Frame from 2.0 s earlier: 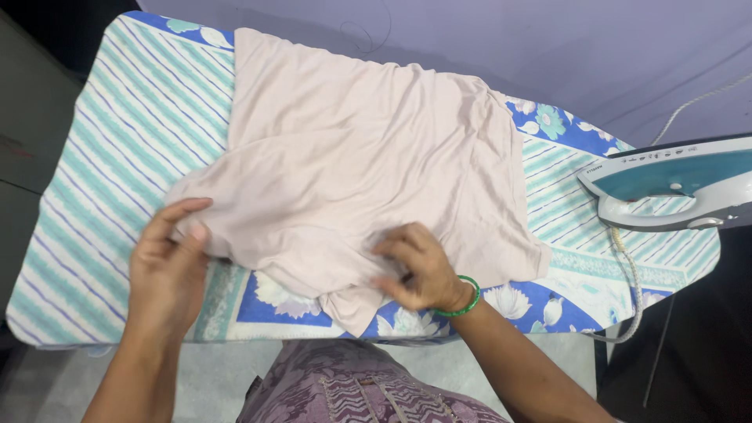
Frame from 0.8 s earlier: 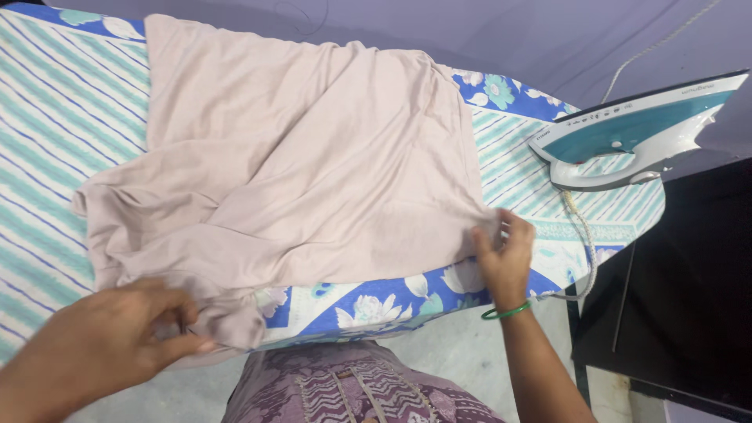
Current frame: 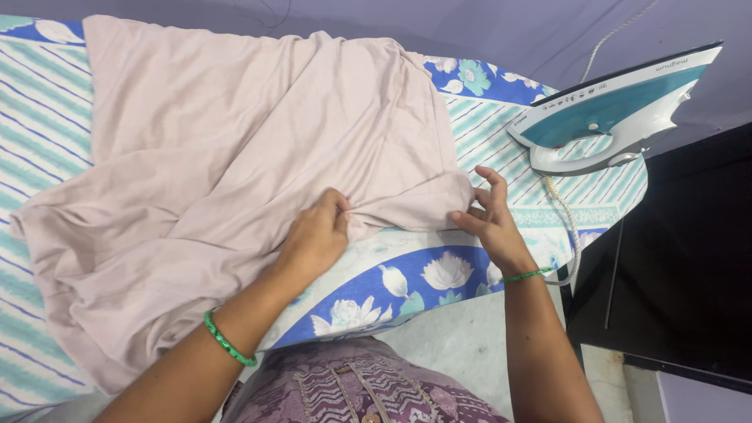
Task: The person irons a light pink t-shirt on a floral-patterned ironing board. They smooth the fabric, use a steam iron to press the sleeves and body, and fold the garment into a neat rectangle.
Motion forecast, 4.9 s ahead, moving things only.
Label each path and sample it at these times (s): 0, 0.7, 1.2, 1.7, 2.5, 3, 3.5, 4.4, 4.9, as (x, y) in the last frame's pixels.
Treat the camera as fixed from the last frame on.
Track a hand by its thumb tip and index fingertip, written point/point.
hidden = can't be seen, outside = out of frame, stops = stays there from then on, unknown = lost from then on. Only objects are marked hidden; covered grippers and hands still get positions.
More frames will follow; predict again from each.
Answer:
light pink t-shirt: (253, 170) (253, 171) (275, 178) (253, 176) (267, 172) (255, 179) (257, 182) (257, 182) (271, 170)
teal and white steam iron: (609, 118) (609, 118) (609, 118) (609, 118) (609, 118) (608, 98) (454, 246) (361, 243) (349, 223)
left hand: (345, 216)/(343, 206) (370, 264)/(372, 253) (373, 260)/(374, 239) (376, 288)/(393, 276) (342, 299)/(368, 277) (318, 305)/(346, 277) (304, 312)/(334, 290) (260, 288)/(255, 278) (103, 268)/(58, 235)
right hand: (458, 210)/(483, 167) (506, 226)/(506, 223) (462, 166)/(474, 161) (458, 166)/(484, 145) (508, 266)/(520, 262) (572, 142)/(604, 123) (505, 251)/(485, 211) (423, 239)/(403, 199) (406, 219)/(391, 177)

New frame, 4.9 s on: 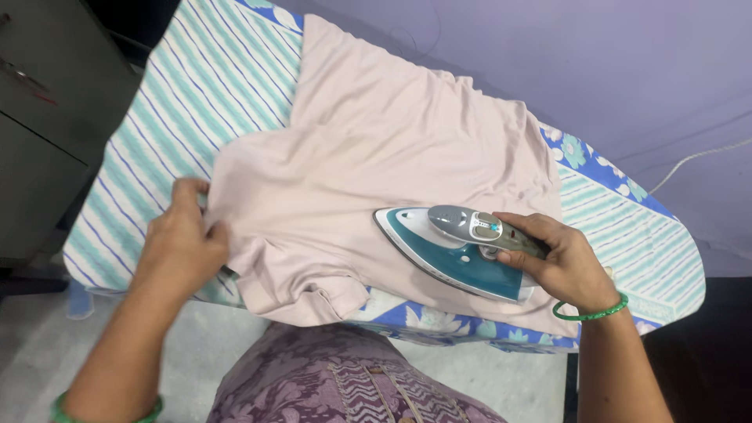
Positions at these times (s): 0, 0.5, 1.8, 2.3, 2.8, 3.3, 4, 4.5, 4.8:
light pink t-shirt: (388, 182) (406, 170) (430, 182) (387, 185) (387, 185) (387, 185) (389, 174) (377, 161) (371, 152)
teal and white steam iron: (458, 249) (440, 230) (380, 184) (533, 225) (685, 226) (692, 242) stops
left hand: (231, 221)/(206, 183) (306, 114)/(282, 93) (279, 119)/(280, 96) (375, 217)/(387, 187) (367, 315)/(371, 291) (426, 324)/(446, 308) (466, 286)/(469, 272) (417, 208)/(414, 197) (439, 202)/(437, 181)
right hand: (498, 261)/(493, 220) (482, 242)/(478, 203) (407, 195)/(401, 149) (570, 232)/(573, 197) (666, 269)/(695, 246) (624, 284)/(661, 283) (559, 299)/(555, 286) (563, 212)/(582, 198) (547, 195)/(565, 180)

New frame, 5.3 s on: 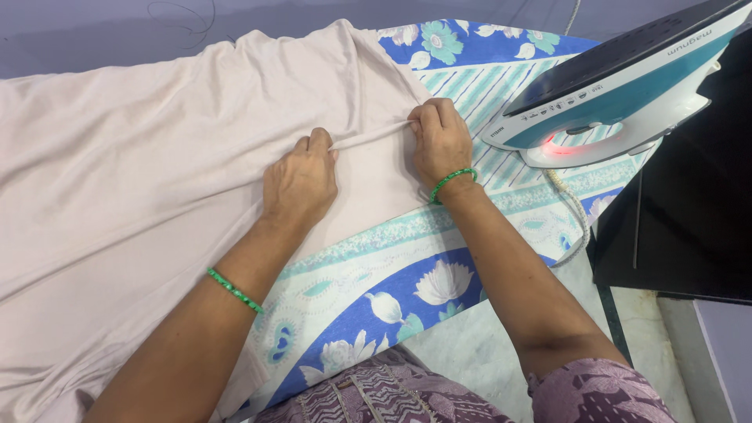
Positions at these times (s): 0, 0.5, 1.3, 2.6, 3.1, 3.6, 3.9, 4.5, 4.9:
light pink t-shirt: (194, 188) (195, 198) (205, 184) (233, 162) (237, 157) (234, 157) (235, 159) (245, 145) (236, 148)
left hand: (333, 156)/(322, 150) (281, 190)/(278, 177) (221, 231)/(214, 226) (49, 193)/(44, 178) (50, 175)/(55, 160) (52, 170)/(60, 157) (127, 248)/(46, 191) (12, 239)/(7, 231) (27, 260)/(22, 240)
right hand: (413, 126)/(413, 117) (363, 172)/(348, 158) (291, 186)/(284, 181) (193, 182)/(201, 147) (133, 189)/(135, 171) (137, 175)/(151, 123) (116, 163)/(107, 119) (186, 184)/(190, 143) (240, 174)/(225, 142)

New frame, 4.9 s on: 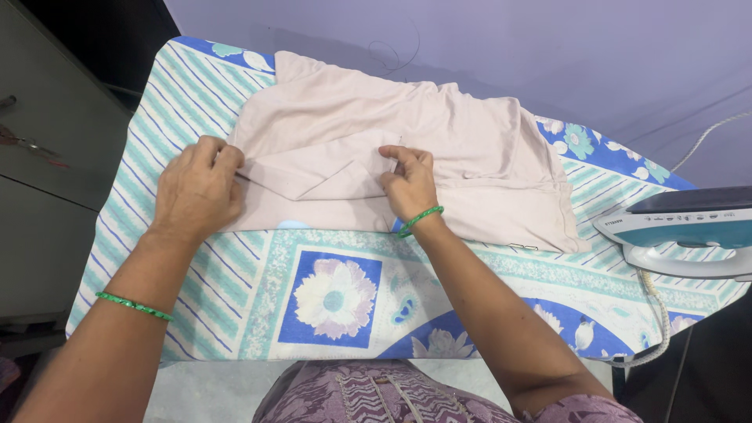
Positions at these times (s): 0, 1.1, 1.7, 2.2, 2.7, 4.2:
light pink t-shirt: (382, 159) (377, 160) (377, 152) (385, 189) (367, 197) (368, 207)
left hand: (232, 178)/(238, 163) (273, 238)/(304, 213) (289, 212)/(316, 185) (270, 300)/(306, 266) (390, 299)/(414, 278) (461, 255)/(458, 247)
right hand: (384, 177)/(382, 150) (510, 247)/(488, 220) (407, 212)/(364, 190) (400, 302)/(356, 280) (529, 234)/(558, 230) (556, 219)/(574, 210)

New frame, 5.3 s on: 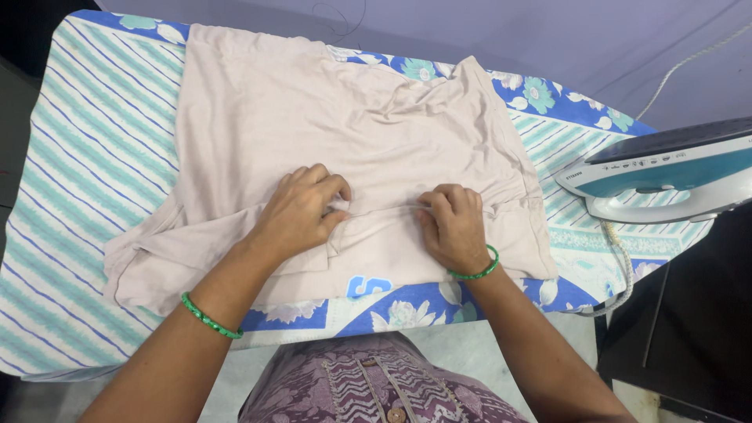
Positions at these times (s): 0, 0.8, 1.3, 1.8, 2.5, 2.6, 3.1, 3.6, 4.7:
light pink t-shirt: (347, 182) (344, 173) (361, 171) (350, 177) (280, 194) (281, 191) (279, 178) (314, 174) (293, 175)
teal and white steam iron: (660, 174) (660, 174) (660, 174) (660, 174) (660, 174) (660, 174) (660, 174) (699, 181) (533, 94)
left hand: (347, 220)/(345, 198) (309, 276)/(309, 258) (228, 122)/(199, 105) (225, 108)/(203, 64) (358, 77)/(358, 55) (352, 61)/(352, 47) (375, 78)/(372, 48) (342, 40)/(339, 38) (429, 145)/(419, 104)
right hand: (419, 212)/(422, 202) (342, 184)/(344, 162) (280, 246)/(275, 204) (331, 182)/(330, 153) (467, 58)/(483, 42) (476, 56)/(488, 43) (478, 125)/(497, 102) (643, 218)/(692, 203) (560, 86)/(583, 51)

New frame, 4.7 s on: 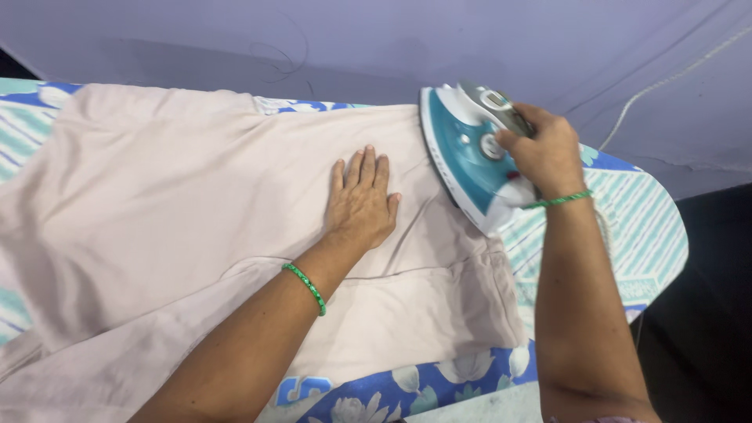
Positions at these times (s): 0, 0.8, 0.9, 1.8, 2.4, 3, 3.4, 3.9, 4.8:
light pink t-shirt: (264, 235) (296, 243) (295, 244) (313, 233) (318, 242) (340, 234) (305, 232) (305, 232) (290, 232)
teal and white steam iron: (476, 150) (378, 146) (367, 144) (341, 159) (222, 168) (287, 162) (482, 150) (612, 153) (633, 143)
left hand: (395, 196)/(381, 159) (242, 87)/(245, 69) (246, 89)/(246, 70) (141, 99)/(121, 93) (85, 170)/(82, 176) (162, 143)/(159, 118) (331, 187)/(323, 157) (393, 152)/(394, 134) (393, 137)/(405, 133)
right hand: (502, 138)/(517, 107) (419, 142)/(406, 102) (408, 138)/(395, 97) (390, 150)/(375, 110) (281, 151)/(258, 102) (323, 145)/(289, 103) (510, 139)/(523, 111) (595, 193)/(616, 177) (459, 138)/(450, 125)

